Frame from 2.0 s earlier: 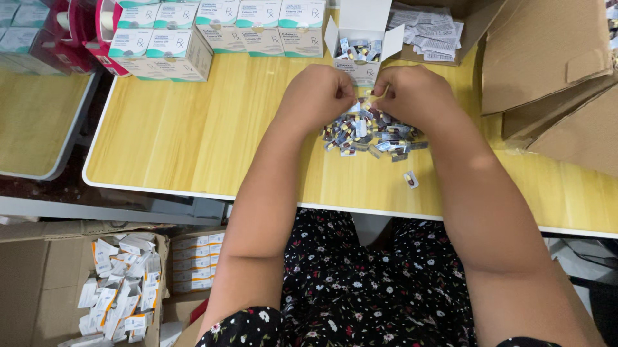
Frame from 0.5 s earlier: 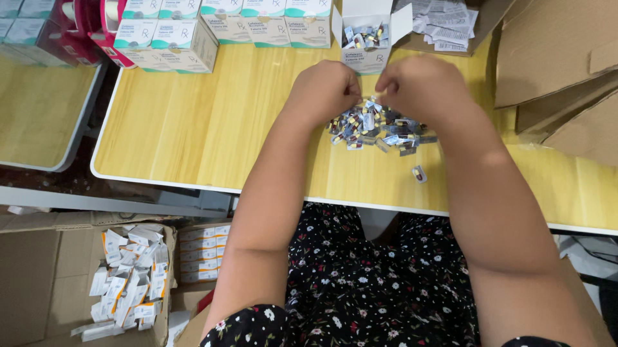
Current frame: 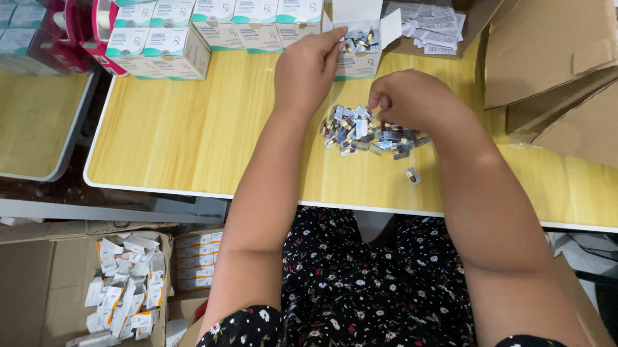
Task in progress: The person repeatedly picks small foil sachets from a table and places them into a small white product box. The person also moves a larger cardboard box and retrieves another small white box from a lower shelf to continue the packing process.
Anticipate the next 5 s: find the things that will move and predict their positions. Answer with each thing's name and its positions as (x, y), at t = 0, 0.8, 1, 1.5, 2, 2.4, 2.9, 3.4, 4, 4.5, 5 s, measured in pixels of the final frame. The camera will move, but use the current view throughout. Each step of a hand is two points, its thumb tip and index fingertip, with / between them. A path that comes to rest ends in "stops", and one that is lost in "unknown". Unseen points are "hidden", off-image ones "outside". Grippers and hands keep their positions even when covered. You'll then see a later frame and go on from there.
small foil capsule sachet: hidden hidden (326, 123) (326, 123) (326, 123) (326, 123) (324, 122) (344, 54) hidden hidden hidden
small foil capsule sachet: hidden hidden hidden hidden (352, 113) (347, 45) hidden hidden hidden hidden hidden
left hand: (344, 44)/(347, 28) (343, 114)/(342, 106) (355, 65)/(354, 61) (343, 75)/(347, 67) (342, 116)/(341, 108) (345, 51)/(345, 42) (324, 117)/(314, 107) (345, 53)/(341, 46) (347, 130)/(339, 119) (342, 126)/(340, 121) (347, 117)/(347, 111)
right hand: (386, 120)/(376, 108) (381, 121)/(367, 107) (375, 124)/(373, 115) (379, 59)/(380, 43) (364, 115)/(360, 103) (367, 116)/(368, 106) (378, 51)/(395, 30) (369, 77)/(372, 60) (383, 122)/(384, 115) (378, 73)/(383, 47) (366, 114)/(369, 107)

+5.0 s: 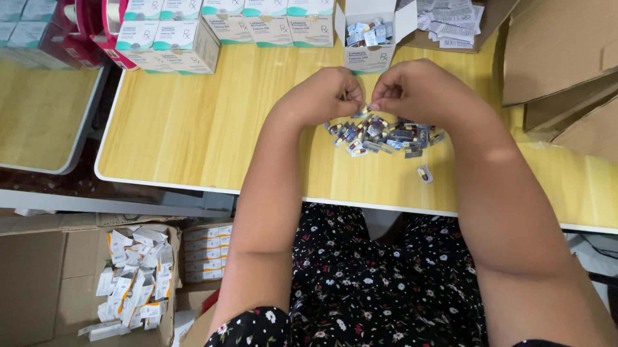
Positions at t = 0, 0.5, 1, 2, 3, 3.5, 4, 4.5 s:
small foil capsule sachet: hidden (364, 114) (366, 102) hidden hidden hidden hidden hidden
left hand: (355, 110)/(355, 104) (358, 123)/(356, 107) (362, 107)/(358, 100) (357, 74)/(356, 80) (335, 118)/(336, 110) (360, 61)/(367, 40) (341, 133)/(342, 119) (353, 101)/(347, 98)
right hand: (375, 107)/(378, 99) (398, 46)/(407, 18) (376, 108)/(376, 90) (385, 43)/(388, 34) (385, 43)/(397, 10) (381, 113)/(378, 105) (378, 115)/(375, 112) (402, 34)/(404, 25)

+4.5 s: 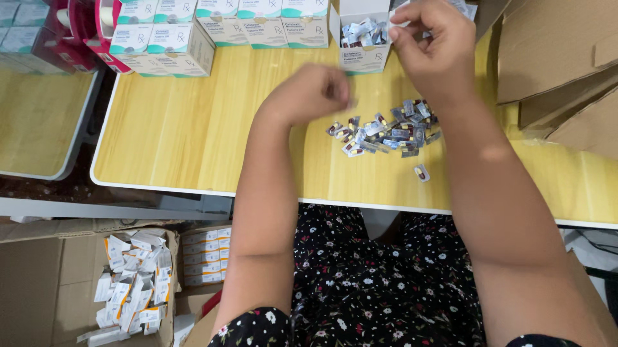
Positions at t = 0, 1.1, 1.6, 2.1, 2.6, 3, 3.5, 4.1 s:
pile of foil capsule sachets: (386, 131) (386, 131) (386, 131) (386, 131) (386, 131) (406, 124) (380, 97) (381, 120)
small foil capsule sachet: hidden hidden (336, 97) (341, 34) hidden hidden hidden hidden
left hand: (348, 101)/(342, 98) (334, 132)/(340, 116) (333, 104)/(329, 87) (345, 44)/(340, 23) (364, 124)/(369, 87) (357, 160)/(360, 90) (414, 160)/(433, 137) (367, 116)/(374, 95)
right hand: (396, 34)/(397, 25) (392, 36)/(399, 17) (350, 101)/(348, 90) (354, 110)/(355, 104) (409, 54)/(419, 41) (436, 140)/(440, 87) (423, 87)/(418, 60) (419, 97)/(417, 87)

